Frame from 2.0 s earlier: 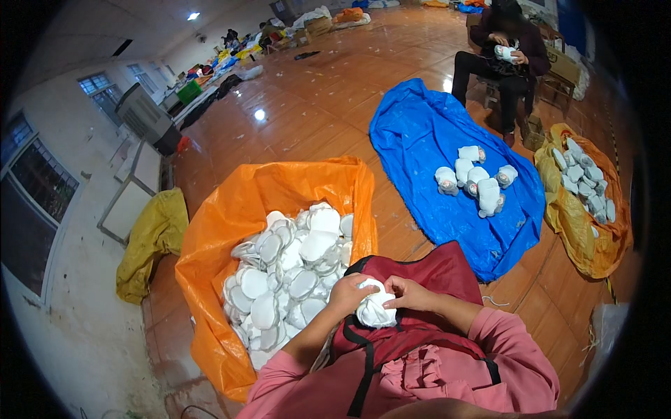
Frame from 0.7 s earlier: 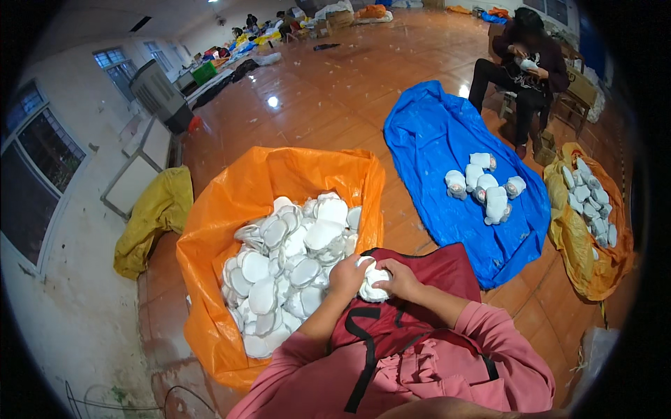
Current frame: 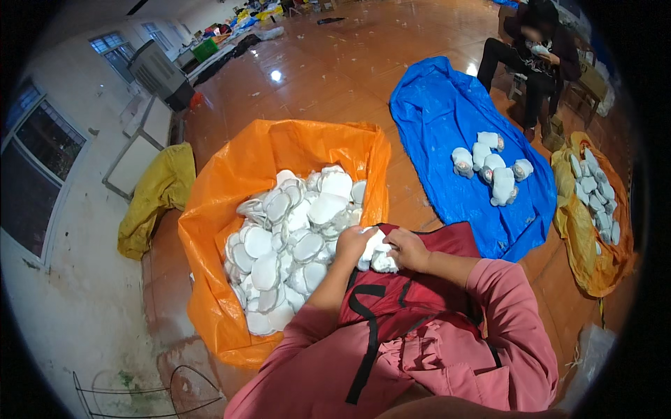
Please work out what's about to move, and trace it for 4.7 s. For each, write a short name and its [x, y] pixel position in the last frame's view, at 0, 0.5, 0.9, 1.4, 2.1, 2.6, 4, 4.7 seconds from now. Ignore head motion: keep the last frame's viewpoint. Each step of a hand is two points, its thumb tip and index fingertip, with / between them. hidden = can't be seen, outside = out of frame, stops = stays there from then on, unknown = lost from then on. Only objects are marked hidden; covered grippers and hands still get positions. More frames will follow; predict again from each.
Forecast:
left hand: [377, 230]/[368, 236] [378, 228]/[364, 236] [363, 221]/[361, 227] [358, 220]/[362, 225] [357, 227]/[369, 232] [352, 247]/[352, 229] [376, 245]/[363, 236] [366, 239]/[337, 233]
right hand: [390, 255]/[387, 245] [386, 259]/[386, 245] [382, 242]/[366, 231] [378, 263]/[371, 243] [391, 242]/[390, 232] [387, 245]/[388, 239] [400, 248]/[391, 249] [381, 268]/[382, 263]

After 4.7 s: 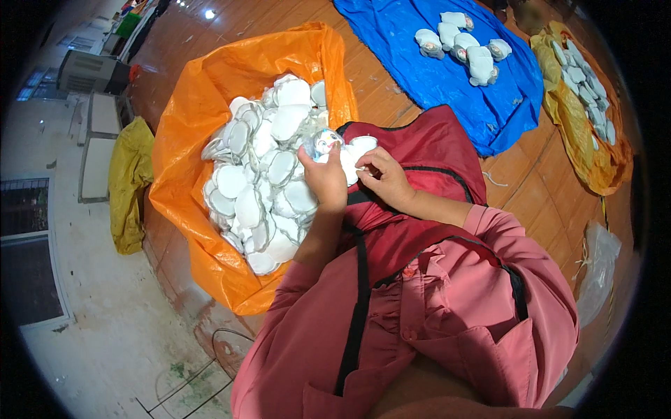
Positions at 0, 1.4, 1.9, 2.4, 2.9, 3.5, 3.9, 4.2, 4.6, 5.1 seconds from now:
white and grey plush penguin skin: [342, 153] [348, 160] [350, 154] [352, 155] [352, 147] [352, 137] [353, 154] [362, 170] [353, 180] [346, 172]
left hand: [335, 145]/[301, 146] [347, 144]/[337, 128] [347, 131]/[329, 120] [348, 131]/[328, 121] [350, 123]/[328, 120] [350, 117]/[329, 121] [348, 130]/[340, 112] [360, 177]/[357, 154] [354, 166]/[352, 162] [341, 139]/[342, 145]
right hand: [361, 173]/[360, 167] [365, 179]/[360, 170] [349, 165]/[351, 160] [355, 180]/[363, 165] [365, 171]/[352, 166] [362, 168]/[357, 159] [383, 164]/[387, 161] [381, 167]/[382, 160] [368, 179]/[370, 160] [367, 168]/[366, 157]

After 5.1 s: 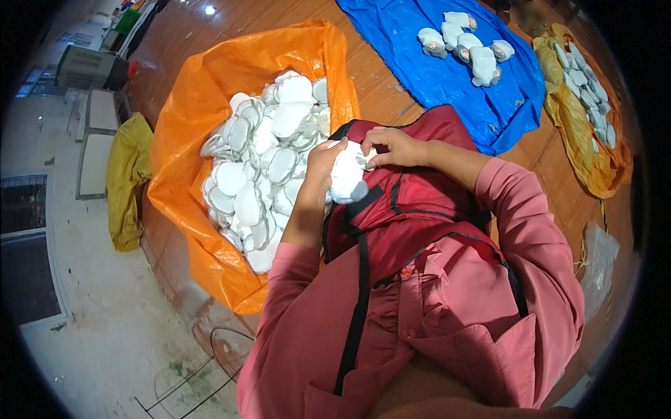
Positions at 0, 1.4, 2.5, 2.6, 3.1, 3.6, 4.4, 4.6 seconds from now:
white and grey plush penguin skin: [349, 171] [371, 182] [383, 184] [387, 183] [383, 182] [352, 154] [353, 166] [353, 165]
left hand: [345, 137]/[345, 143] [371, 178]/[371, 163] [385, 183]/[376, 165] [396, 185]/[385, 162] [381, 180]/[371, 168] [341, 174]/[340, 163] [352, 161]/[344, 178] [341, 158]/[338, 176]
right hand: [371, 167]/[370, 156] [379, 167]/[374, 154] [379, 168]/[380, 154] [383, 162]/[383, 151] [389, 162]/[376, 144] [363, 161]/[361, 172] [367, 170]/[364, 181] [372, 161]/[376, 176]

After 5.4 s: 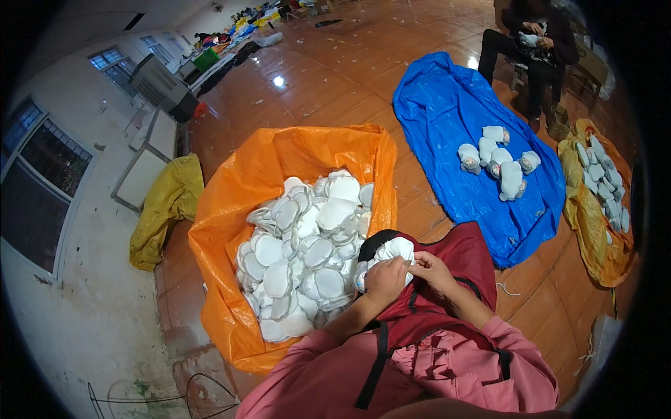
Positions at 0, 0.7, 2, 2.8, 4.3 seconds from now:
white and grey plush penguin skin: [388, 260] [393, 262] [392, 248] [400, 275] [389, 253]
left hand: [407, 262]/[399, 268] [410, 264]/[399, 270] [371, 270]/[373, 271] [403, 278]/[394, 256] [375, 242]/[379, 235]
right hand: [409, 265]/[406, 258] [413, 262]/[409, 262] [412, 259]/[410, 237] [409, 266]/[402, 252] [411, 266]/[403, 255]

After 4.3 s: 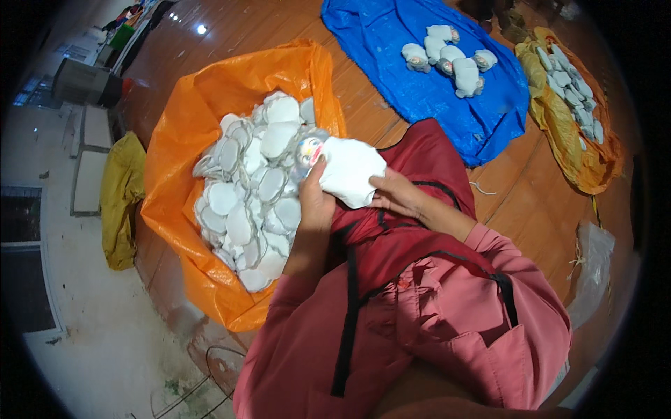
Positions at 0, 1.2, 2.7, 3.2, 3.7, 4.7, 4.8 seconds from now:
white and grey plush penguin skin: [343, 168] [473, 35] stops
large orange sack of white fabric pieces: [245, 180] [245, 180] [241, 175] [230, 186] [221, 207] [257, 189] [257, 189]
left hand: [323, 159]/[326, 150] [303, 265]/[304, 265] [195, 169]/[184, 170] [178, 191]/[180, 200] [161, 218]/[165, 228] [221, 238]/[203, 229] [236, 249]/[219, 240]
right hand: [369, 177]/[359, 166] [436, 112]/[436, 107] [469, 147]/[467, 141] [454, 139]/[453, 133] [436, 133]/[433, 126] stops

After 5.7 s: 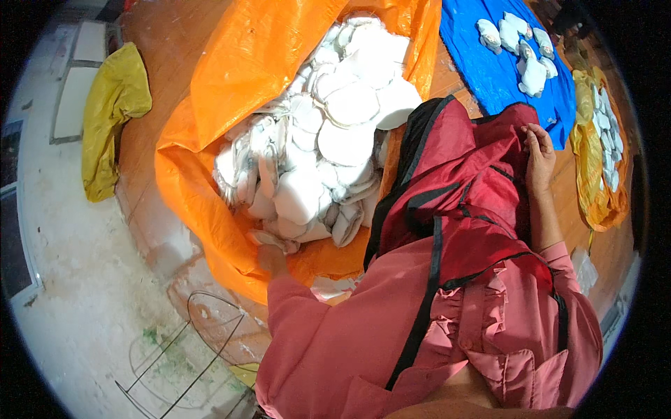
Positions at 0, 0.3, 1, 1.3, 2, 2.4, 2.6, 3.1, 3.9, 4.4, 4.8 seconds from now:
flat white inside-out toy skin: [274, 241] [257, 216] [425, 125] [445, 136] [458, 167] [454, 171] [456, 169] [448, 169] stops
left hand: [268, 253]/[265, 257] [254, 224]/[257, 222] [420, 158]/[417, 147] [427, 177]/[426, 166] [462, 152]/[463, 149] [456, 167]/[460, 154] [457, 165]/[459, 153] [427, 111]/[422, 101] [417, 97]/[417, 96] [420, 125]/[419, 123] [465, 135]/[463, 132]
right hand: [530, 132]/[529, 124] [518, 122]/[514, 115] [487, 123]/[454, 103] [494, 134]/[475, 105] [468, 165]/[458, 121] [464, 171]/[456, 128] [465, 168]/[456, 125] [473, 169]/[457, 129] [475, 167]/[456, 131] [475, 166]/[456, 130] [472, 162]/[453, 129]

